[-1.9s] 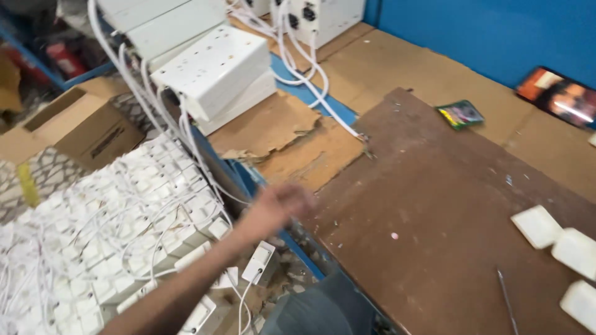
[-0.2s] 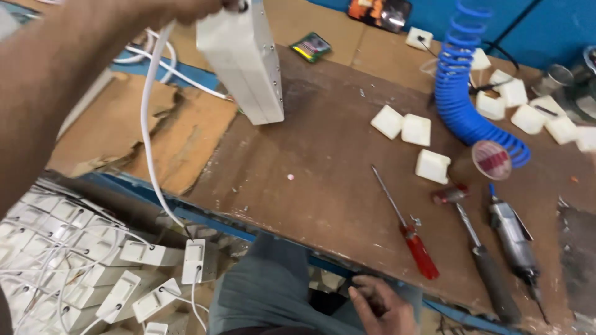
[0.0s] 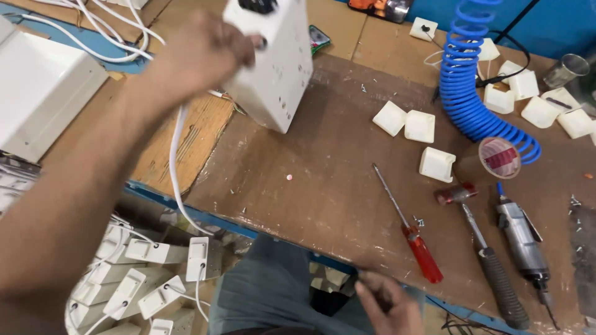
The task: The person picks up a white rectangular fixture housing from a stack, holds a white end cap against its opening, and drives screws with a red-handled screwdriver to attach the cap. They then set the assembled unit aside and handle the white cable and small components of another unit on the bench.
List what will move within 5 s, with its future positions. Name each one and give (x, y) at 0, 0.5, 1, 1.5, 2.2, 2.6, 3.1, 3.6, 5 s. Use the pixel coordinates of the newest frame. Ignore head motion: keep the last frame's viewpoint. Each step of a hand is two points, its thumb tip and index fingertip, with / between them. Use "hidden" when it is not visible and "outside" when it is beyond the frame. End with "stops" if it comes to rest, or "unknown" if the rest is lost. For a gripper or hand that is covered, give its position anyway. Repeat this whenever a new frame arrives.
white rectangular fixture housing with cable: (270, 61) (336, 139) (318, 164) stops
white plastic end cap: (437, 164) (437, 164) (437, 164) (447, 163) (390, 285) (370, 284) (383, 276) (376, 278) (377, 267)
small metal screw: hidden hidden hidden hidden hidden hidden (401, 277) (387, 271) (387, 255)
left hand: (253, 44)/(245, 66) (329, 222)/(314, 222) (357, 289)/(352, 257) (342, 329)/(339, 305) (384, 293)/(387, 287) (364, 292)/(368, 283) (380, 287)/(381, 278) (372, 287)/(371, 275) (363, 271)/(374, 265)
right hand: (360, 286)/(366, 274) (365, 149)/(372, 125) (342, 226)/(375, 179) (424, 177)/(431, 163) (440, 240)/(443, 232) (426, 226)/(429, 222) (409, 283)/(411, 278) (419, 260)/(426, 255) (446, 242)/(456, 238)

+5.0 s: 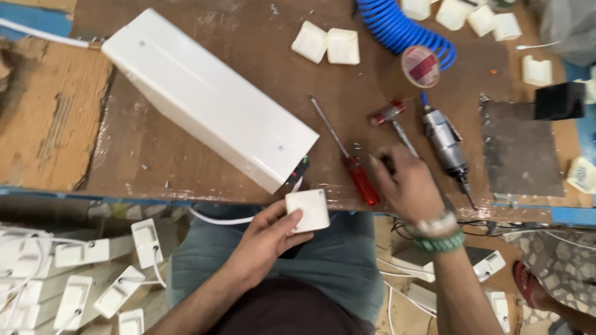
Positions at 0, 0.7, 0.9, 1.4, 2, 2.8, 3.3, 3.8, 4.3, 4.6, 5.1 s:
white rectangular fixture housing with cable: (210, 100) (210, 100) (210, 100) (210, 100) (210, 100) (210, 100) (212, 118) (208, 100) (213, 81) stops
white plastic end cap: (307, 210) (323, 198) (320, 200) (321, 219) (309, 231) (290, 210) (130, 168) (100, 92) (197, 171) (258, 209) (277, 200)
red-handled screwdriver: (346, 154) (346, 154) (346, 154) (346, 154) (346, 154) (340, 159) (332, 137) (305, 128) (332, 177) (356, 239) (356, 263)
small metal screw: (320, 193) (330, 180) (327, 181) (331, 200) hidden hidden hidden hidden hidden hidden hidden
small metal screw: (371, 155) (321, 225) (318, 226) (314, 239) hidden hidden hidden hidden hidden hidden hidden
left hand: (298, 215)/(309, 205) (317, 215)/(326, 206) (315, 215)/(324, 207) (310, 226)/(322, 221) (290, 222)/(310, 227) (273, 214)/(291, 205) (114, 172)/(157, 161) (75, 98)/(123, 87) (171, 174)/(199, 167) (241, 211)/(263, 208) (264, 202)/(278, 199)
right hand: (374, 167)/(383, 160) (328, 231)/(331, 234) (326, 227)/(336, 228) (348, 207)/(343, 197) (316, 231)/(317, 211) (349, 180)/(354, 169) (309, 166)/(319, 157) (280, 149)/(287, 147) (323, 207)/(334, 187) (366, 272)/(373, 243) (371, 293)/(374, 263)

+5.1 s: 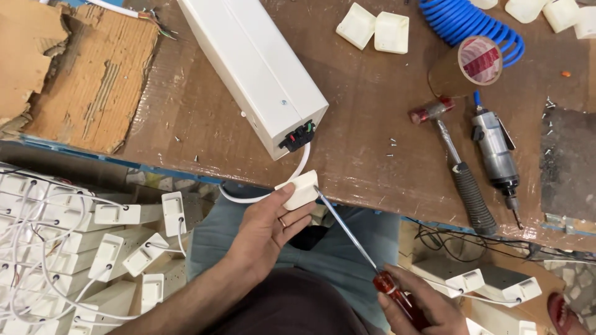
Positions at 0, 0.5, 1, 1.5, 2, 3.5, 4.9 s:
white plastic end cap: (299, 190) (311, 173) (307, 151) (304, 137) (298, 136) (300, 138) (306, 139)
red-handled screwdriver: (372, 265) (381, 252) (377, 228) (380, 216) (378, 216) (378, 217) (354, 241)
left hand: (286, 189)/(301, 188) (300, 179)/(303, 173) (302, 159)/(304, 151) (295, 147)/(305, 142) (287, 148)/(300, 145) (276, 154)/(294, 154) (282, 151)/(302, 152)
right hand: (384, 298)/(393, 269) (379, 276)/(396, 251) (376, 255)/(392, 230) (382, 245)/(398, 227) (402, 239)/(399, 228) (401, 233)/(391, 240) (364, 265)/(373, 249)

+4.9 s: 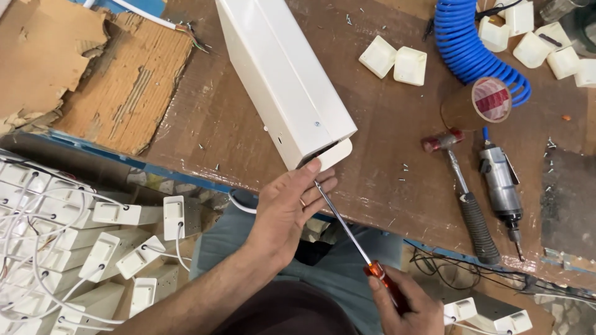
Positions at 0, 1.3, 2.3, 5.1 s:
left hand: (309, 166)/(323, 168) (318, 168)/(323, 167) (319, 196)/(332, 196) unknown
right hand: (374, 282)/(383, 267) (368, 267)/(380, 251) (362, 281)/(372, 265) (366, 272)/(375, 260)

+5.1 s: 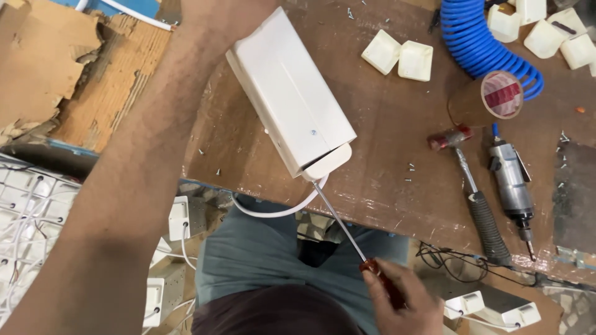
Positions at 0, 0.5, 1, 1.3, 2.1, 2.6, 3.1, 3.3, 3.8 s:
red-handled screwdriver: (360, 254) (362, 256) (365, 257) (372, 254) (372, 259) (363, 258) (351, 244) stops
right hand: (369, 274)/(378, 262) (370, 276)/(370, 267) (381, 266)/(370, 267) (384, 265)/(382, 258) (383, 277)/(381, 267) (372, 275)/(371, 266) (361, 262)/(360, 249) (358, 260)/(357, 248) (347, 261)/(366, 250)

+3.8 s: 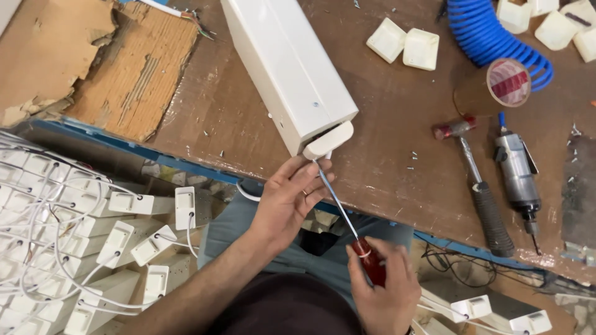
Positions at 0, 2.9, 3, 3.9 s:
right hand: (350, 251)/(369, 240) (359, 256)/(356, 255) (368, 248)/(355, 262) (360, 256)/(367, 240)

